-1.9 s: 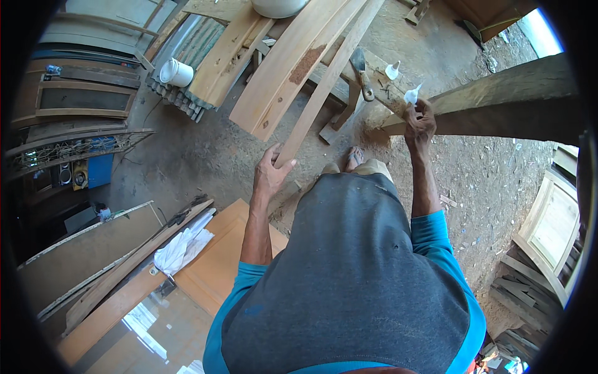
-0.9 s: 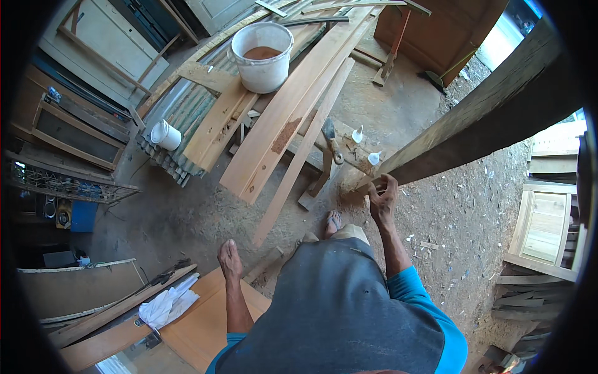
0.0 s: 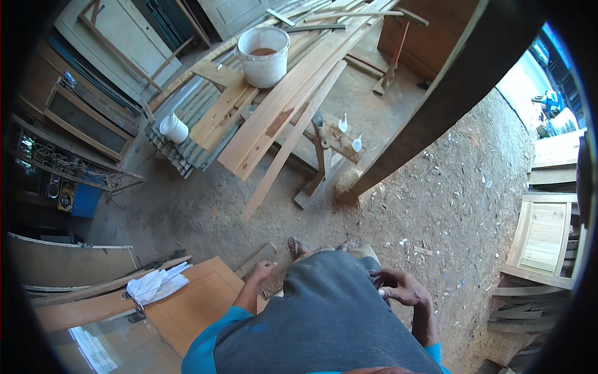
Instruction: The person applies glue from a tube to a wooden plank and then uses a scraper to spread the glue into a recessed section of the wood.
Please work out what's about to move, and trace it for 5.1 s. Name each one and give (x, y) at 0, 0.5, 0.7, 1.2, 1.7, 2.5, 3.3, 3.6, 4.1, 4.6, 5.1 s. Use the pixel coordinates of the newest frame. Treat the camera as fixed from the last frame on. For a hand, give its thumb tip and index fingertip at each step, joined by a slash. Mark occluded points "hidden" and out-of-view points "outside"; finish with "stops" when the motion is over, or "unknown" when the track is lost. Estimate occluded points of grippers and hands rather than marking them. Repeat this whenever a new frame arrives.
metal scraper with wooden handle: (320, 129) (320, 129) (320, 129) (320, 129) (320, 129) (320, 129) (320, 129) (320, 129) (322, 129) (322, 139) (286, 135)
left hand: (278, 264)/(273, 266) (295, 255)/(291, 258) (292, 251)/(289, 252) (275, 262)/(277, 267) (260, 256)/(261, 259) (289, 221)/(283, 219) (268, 196)/(255, 182) (261, 201)/(249, 188) (238, 213)/(226, 203) (235, 179)/(217, 162) (254, 187)/(248, 164)
right hand: (377, 294)/(372, 276) (405, 287)/(394, 266) (397, 272)/(385, 257) (343, 240)/(331, 243) (338, 243)/(331, 240) (400, 238)/(370, 228) (377, 212)/(382, 204) (325, 182)/(330, 164) (321, 148)/(325, 131) (321, 157)/(325, 136) (291, 161)/(292, 136)

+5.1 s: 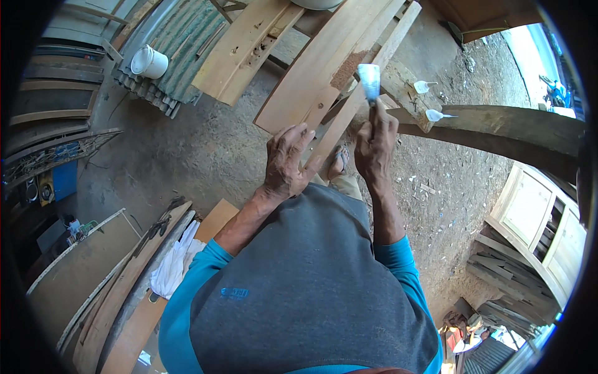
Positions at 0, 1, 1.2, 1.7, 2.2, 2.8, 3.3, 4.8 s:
metal scraper with wooden handle: (372, 97) (358, 113) (353, 139) (304, 165) (306, 150) (319, 131) (322, 124) (355, 75)
left hand: (315, 157)/(311, 131) (288, 154)/(287, 135) (294, 133)/(298, 108) (304, 116)/(290, 68) (308, 116)/(291, 66) (308, 116)/(291, 68) (308, 116)/(290, 67) (308, 112)/(298, 65)
right hand: (368, 128)/(379, 99) (349, 149)/(358, 120) (336, 166)/(352, 141) (296, 189)/(308, 165) (298, 170)/(311, 150) (310, 143)/(325, 127) (314, 134)/(327, 121) (347, 81)/(354, 77)

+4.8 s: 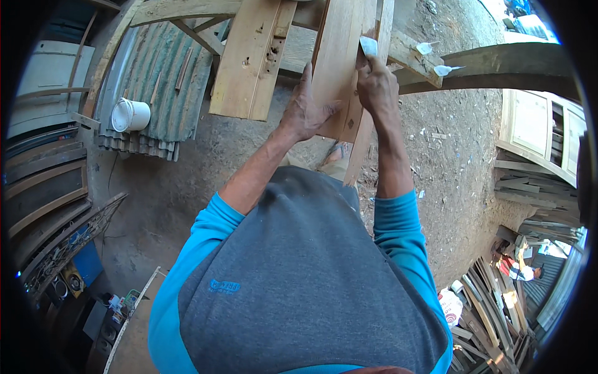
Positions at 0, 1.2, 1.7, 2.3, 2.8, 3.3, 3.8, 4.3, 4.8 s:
small white glue bottle: (443, 70) (443, 70) (443, 70) (443, 70) (443, 70) (443, 70) (443, 70) (342, 115) (356, 145)
metal scraper with wooden handle: (371, 57) (376, 39) (374, 59) (366, 83) (428, 143) (378, 185) (377, 191) (390, 208) (380, 192)
left hand: (339, 106)/(311, 63) (345, 109)/(311, 65) (343, 110)/(307, 66) (342, 110)/(306, 64) (337, 110)/(307, 70) (388, 207)/(393, 182) (345, 152)/(337, 146) (336, 119)/(332, 110) (350, 150)/(345, 145)
right hand: (364, 66)/(366, 59) (373, 47)/(371, 41) (368, 69)/(370, 62) (359, 94)/(362, 85) (424, 140)/(426, 132) (381, 186)/(377, 185) (374, 195)/(375, 194) (389, 208)/(387, 210) (379, 196)/(378, 196)

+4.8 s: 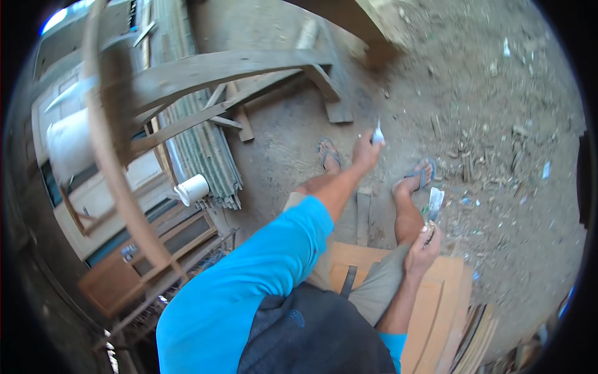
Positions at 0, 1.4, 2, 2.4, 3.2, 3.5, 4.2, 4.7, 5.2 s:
small white glue bottle: (377, 137) (97, 123) (85, 131) stops
small white glue bottle: (82, 92) (82, 92) (82, 92) (82, 92) (76, 88) (47, 173) (74, 210) (61, 250) (49, 250)
metal scraper with wooden handle: (433, 217) (149, 52) (167, 55) (444, 95) (75, 41) hidden (55, 130) (30, 207) (19, 199)
left hand: (382, 143)/(375, 136) (143, 92)/(133, 94) (177, 137)/(178, 136) (240, 162)/(238, 149) (177, 172)/(168, 151) (78, 136)/(59, 130) (90, 208)/(79, 192) (83, 258)/(78, 234) (57, 254)/(61, 237)
right hand: (426, 228)/(431, 223) (138, 77)/(177, 48) (167, 84)/(187, 41) (508, 135)/(451, 70) (81, 64)/(91, 50) (41, 152)/(50, 130) (73, 172)/(82, 165) (49, 231)/(57, 231) (40, 228)/(52, 223)

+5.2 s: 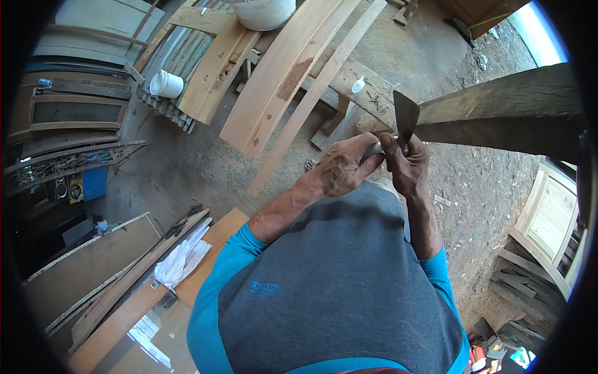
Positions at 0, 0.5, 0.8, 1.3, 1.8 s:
small white glue bottle: (376, 148) (366, 138) (374, 145) (375, 139) (378, 157)
metal scraper with wooden handle: (405, 134) (400, 123) (409, 132) (411, 130) (420, 149)
left hand: (380, 159)/(375, 150) (370, 151)/(374, 141) (377, 161)/(371, 150) (381, 154)/(382, 145) (380, 171)/(379, 166)
right hand: (384, 139)/(383, 146) (376, 131)/(375, 133) (382, 134)/(382, 143) (388, 133)/(386, 144) (390, 150)/(389, 164)

